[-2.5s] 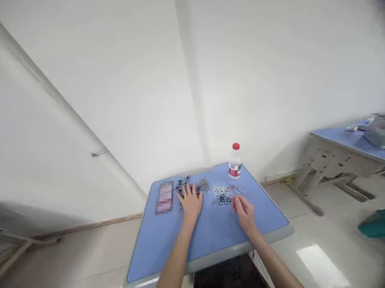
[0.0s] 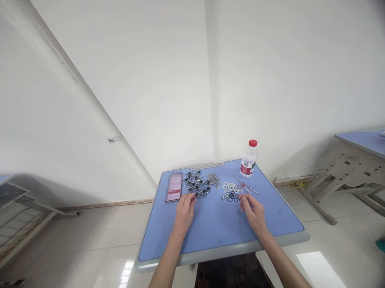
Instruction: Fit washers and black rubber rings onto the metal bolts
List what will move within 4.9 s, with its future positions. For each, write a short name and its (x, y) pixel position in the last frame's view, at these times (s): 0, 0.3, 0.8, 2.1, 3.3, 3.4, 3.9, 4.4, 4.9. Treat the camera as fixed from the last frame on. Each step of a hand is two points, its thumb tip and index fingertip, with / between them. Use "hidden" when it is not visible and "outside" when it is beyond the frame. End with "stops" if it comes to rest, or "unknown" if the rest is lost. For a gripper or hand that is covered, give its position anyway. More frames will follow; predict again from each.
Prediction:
black-headed metal bolt: (196, 194) (216, 211) (215, 211) (209, 210) (209, 209) (207, 208) (210, 211) (205, 208) (205, 208)
small silver metal pin: hidden hidden hidden hidden hidden (216, 186) (212, 199) (210, 206) (210, 207)
left hand: (193, 200)/(196, 195) (210, 215)/(215, 216) (216, 213)/(218, 209) (218, 216)/(212, 205) (216, 211)/(212, 208) (214, 208)/(211, 206) (213, 215)/(212, 208) (209, 209)/(211, 202) (209, 209)/(211, 207)
right hand: (243, 197)/(239, 199) (244, 197)/(240, 198) (244, 197)/(239, 199) (246, 180)/(241, 182) (217, 185)/(217, 187) (217, 185)/(216, 187) (213, 198)/(211, 196) (214, 204)/(212, 207) (215, 204)/(212, 208)

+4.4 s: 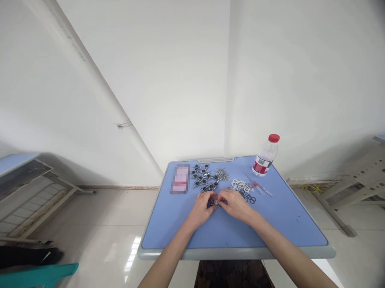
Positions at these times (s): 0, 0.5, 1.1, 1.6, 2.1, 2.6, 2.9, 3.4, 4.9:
silver flat washer: hidden hidden hidden hidden hidden (239, 188) (223, 200) (221, 201) hidden
right hand: (222, 200)/(219, 204) (222, 201)/(219, 205) (239, 178)/(238, 182) (253, 194)/(252, 194) (253, 195)/(250, 198) (242, 191)/(242, 194) (226, 202)/(225, 205) (227, 202)/(224, 204) (241, 178)/(240, 181)

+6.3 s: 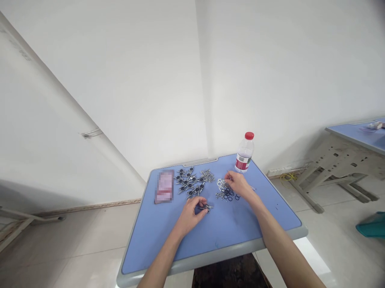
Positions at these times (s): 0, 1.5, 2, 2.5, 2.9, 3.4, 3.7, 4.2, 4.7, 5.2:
black rubber ring: hidden hidden (221, 209) (208, 197) (202, 199) (211, 207) (210, 208) (208, 206) hidden hidden
left hand: (207, 210)/(207, 204) (198, 199)/(201, 197) (197, 200)/(200, 198) (199, 200)/(202, 198) (199, 199)/(200, 203) (201, 211)/(207, 202) (201, 213)/(208, 204) (207, 212)/(208, 206) (206, 211)/(209, 205) (209, 212)/(209, 212)
right hand: (227, 181)/(225, 181) (225, 208)/(224, 206) (229, 213)/(224, 215) (210, 198)/(214, 202) (203, 201)/(204, 201) (214, 207)/(214, 210) (214, 207)/(213, 211) (210, 205)/(209, 209) (214, 208)/(212, 208) (215, 211)/(214, 213)

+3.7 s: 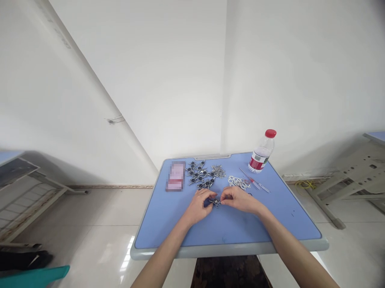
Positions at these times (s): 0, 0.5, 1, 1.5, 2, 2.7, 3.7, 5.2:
black-headed metal bolt: (214, 202) (213, 201) (214, 201) (214, 205) (217, 215) stops
left hand: (209, 205)/(218, 198) (215, 205)/(217, 199) (215, 204)/(218, 199) (218, 206)/(218, 206) (220, 216)/(222, 214) (217, 216)/(220, 214) stops
right hand: (224, 202)/(223, 205) (220, 199)/(218, 203) (223, 203)/(221, 203) (224, 205)/(223, 207) (230, 215)/(227, 215) (229, 214)/(229, 216) (228, 214)/(229, 215) (228, 217)/(229, 215)

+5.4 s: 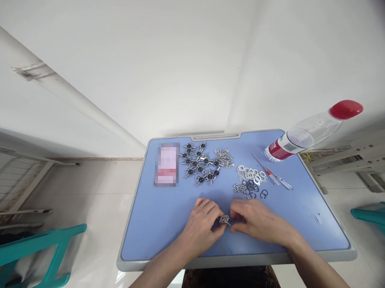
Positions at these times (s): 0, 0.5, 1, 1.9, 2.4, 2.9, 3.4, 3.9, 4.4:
right hand: (232, 226)/(237, 222) (226, 231)/(235, 221) (234, 220)/(233, 220) (230, 218)/(233, 221) (232, 216)/(234, 220) stops

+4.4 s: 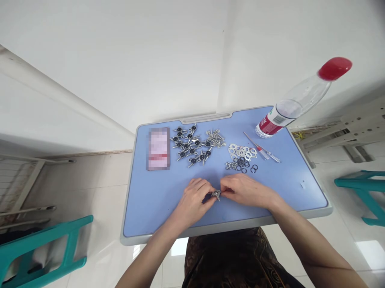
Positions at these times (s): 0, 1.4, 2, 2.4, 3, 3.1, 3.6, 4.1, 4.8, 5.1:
small metal nut: hidden (236, 171) (221, 188) (218, 190) (215, 195) (214, 195) hidden hidden hidden hidden
right hand: (224, 192)/(227, 195) (240, 174)/(239, 177) (223, 187)/(222, 189) (222, 189)/(217, 188) (225, 199)/(213, 198) (226, 200)/(213, 199) (229, 193)/(214, 193) (228, 198)/(213, 195) (226, 186)/(221, 187) (227, 184)/(225, 188)

